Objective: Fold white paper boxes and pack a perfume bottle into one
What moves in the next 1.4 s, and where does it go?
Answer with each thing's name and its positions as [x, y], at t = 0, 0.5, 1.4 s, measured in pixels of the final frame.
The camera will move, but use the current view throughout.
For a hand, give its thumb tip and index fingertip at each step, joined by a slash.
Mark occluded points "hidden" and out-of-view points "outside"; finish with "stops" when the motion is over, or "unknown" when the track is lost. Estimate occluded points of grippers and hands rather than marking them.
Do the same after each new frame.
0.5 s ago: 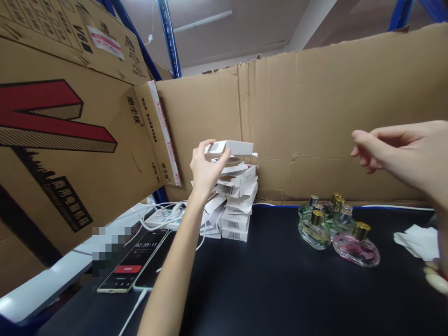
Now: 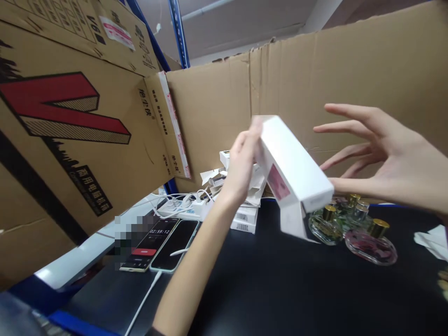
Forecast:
white perfume box with red rose picture: [293, 170] [303, 188] [276, 187]
left hand: [256, 120]/[267, 136] [296, 146]/[284, 148] [289, 153]/[285, 138]
right hand: [320, 185]/[324, 108] [296, 174]/[289, 148] [312, 144]/[296, 139]

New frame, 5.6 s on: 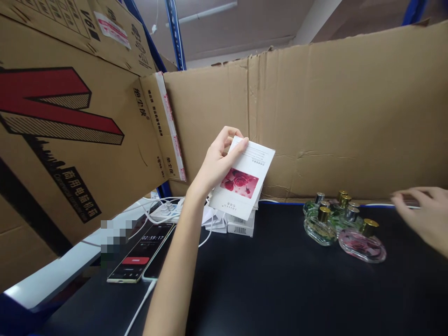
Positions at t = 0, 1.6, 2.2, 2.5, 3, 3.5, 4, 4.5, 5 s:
white perfume box with red rose picture: [243, 179] [321, 147] [293, 217] [297, 224] [295, 228] stops
plain white paper box insert: hidden [214, 180] [214, 180] [214, 180] [214, 180] [212, 178] [204, 158] [275, 129] [297, 161]
left hand: [249, 142]/[242, 145] [245, 140]/[250, 151] [194, 126]/[195, 128] [196, 125]/[196, 127] [207, 161]/[206, 160] [207, 187]/[211, 177] [187, 154]/[189, 154] [220, 133]/[223, 146] [263, 152]/[264, 161]
right hand: [392, 186]/[400, 201] [297, 168]/[310, 153] [298, 216]/[298, 204] [298, 218]/[297, 206] [300, 207]/[297, 198] [301, 206]/[299, 200] [300, 212]/[294, 185] [282, 192]/[307, 126] [284, 187]/[288, 140]

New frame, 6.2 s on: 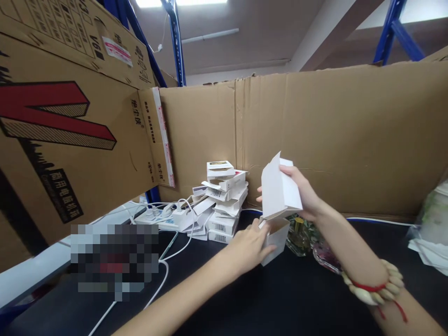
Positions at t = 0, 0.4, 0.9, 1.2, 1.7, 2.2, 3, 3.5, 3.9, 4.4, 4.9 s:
white perfume box with red rose picture: [275, 243] [249, 249] [246, 238] [246, 239] [247, 238] [247, 238] [243, 239] [244, 234] [240, 256] [222, 245] [225, 246]
plain white paper box insert: [279, 191] [260, 202] [258, 195] [257, 196] [253, 198] [246, 205] [238, 217] hidden hidden hidden hidden
left hand: [271, 246]/[270, 224] [248, 237]/[241, 216] [247, 238]/[238, 224] [246, 239]/[238, 226] [245, 239]/[237, 223] [245, 240]/[235, 224] [235, 229]/[228, 219] [235, 229]/[239, 228] [237, 223]/[243, 237] [241, 239]/[248, 241] [240, 234]/[240, 246]
right hand: [277, 166]/[263, 179] [257, 182]/[247, 195] [255, 183]/[266, 183] [254, 186]/[270, 178] [245, 197]/[264, 179] [245, 193]/[256, 193] [235, 217]/[241, 230] [259, 220]/[258, 220] [296, 223]/[287, 218] [299, 222]/[292, 223] [328, 226]/[333, 231]

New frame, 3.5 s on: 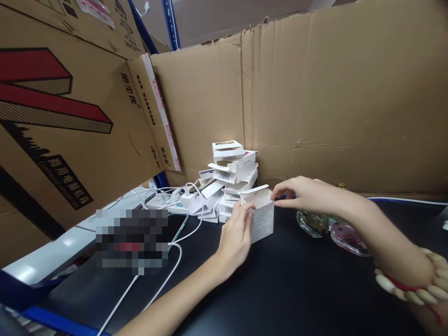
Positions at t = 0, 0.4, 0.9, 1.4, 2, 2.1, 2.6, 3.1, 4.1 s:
white perfume box with red rose picture: [258, 217] [255, 240] [236, 229] [238, 230] [245, 232] [245, 231] [264, 244] [260, 234] [273, 239]
pink perfume bottle with gold cap: [350, 238] [350, 238] [350, 238] [350, 238] [351, 244] [348, 250] [299, 239] [315, 260] [268, 217]
left hand: [248, 212]/[252, 211] [251, 207]/[257, 221] [255, 223]/[263, 225] [254, 217]/[254, 229] [252, 220]/[257, 231] [255, 216]/[257, 230] [251, 209]/[245, 208] [249, 211]/[238, 206] [266, 230]/[255, 210]
right hand: [274, 203]/[273, 203] [315, 205]/[304, 200] [319, 204]/[310, 205] [355, 208]/[363, 214] [375, 227]/[355, 233] [372, 229]/[350, 235] [303, 244]/[286, 228] [314, 258]/[316, 256] [272, 227]/[264, 215]

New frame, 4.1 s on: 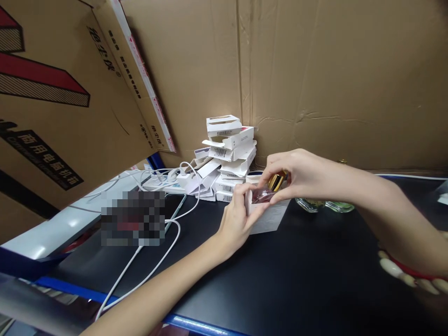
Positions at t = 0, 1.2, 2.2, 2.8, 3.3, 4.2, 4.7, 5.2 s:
white perfume box with red rose picture: [269, 213] [263, 209] [263, 208] [262, 206] [262, 207] [264, 209] [264, 209] [268, 207]
left hand: [263, 205]/[252, 186] [259, 198]/[258, 183] [245, 189]/[241, 189] [245, 189]/[253, 180] [254, 195]/[261, 188] [265, 211]/[259, 202] [258, 209]/[259, 196] [260, 211]/[260, 188]
right hand: [268, 201]/[261, 191] [262, 195]/[258, 190] [271, 190]/[276, 188] [281, 188]/[282, 179] [264, 191]/[259, 190] [264, 201]/[256, 197] [262, 201]/[255, 197] [264, 211]/[249, 176]

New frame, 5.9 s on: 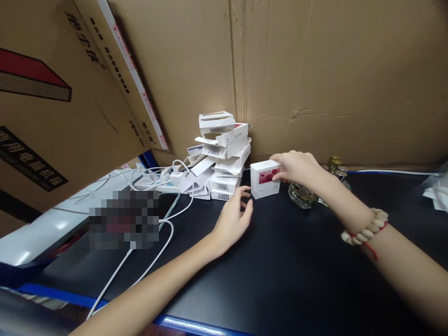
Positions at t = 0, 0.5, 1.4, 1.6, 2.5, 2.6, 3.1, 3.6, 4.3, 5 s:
white perfume box with red rose picture: [265, 178] [265, 170] [268, 165] [265, 165] [269, 162] stops
left hand: [249, 202]/[251, 191] [253, 211]/[258, 207] [253, 211]/[259, 210] [253, 213]/[260, 212] [253, 213]/[259, 213] [253, 213]/[259, 213] [253, 214]/[259, 213] [200, 165]/[204, 166] [179, 146]/[188, 140] [202, 151]/[199, 147]
right hand: [273, 177]/[274, 166] [272, 169]/[277, 162] [285, 163]/[278, 158] [272, 163]/[266, 159] [260, 184]/[256, 179] [260, 184]/[256, 179] [260, 184]/[258, 178] [261, 184]/[256, 181] stops

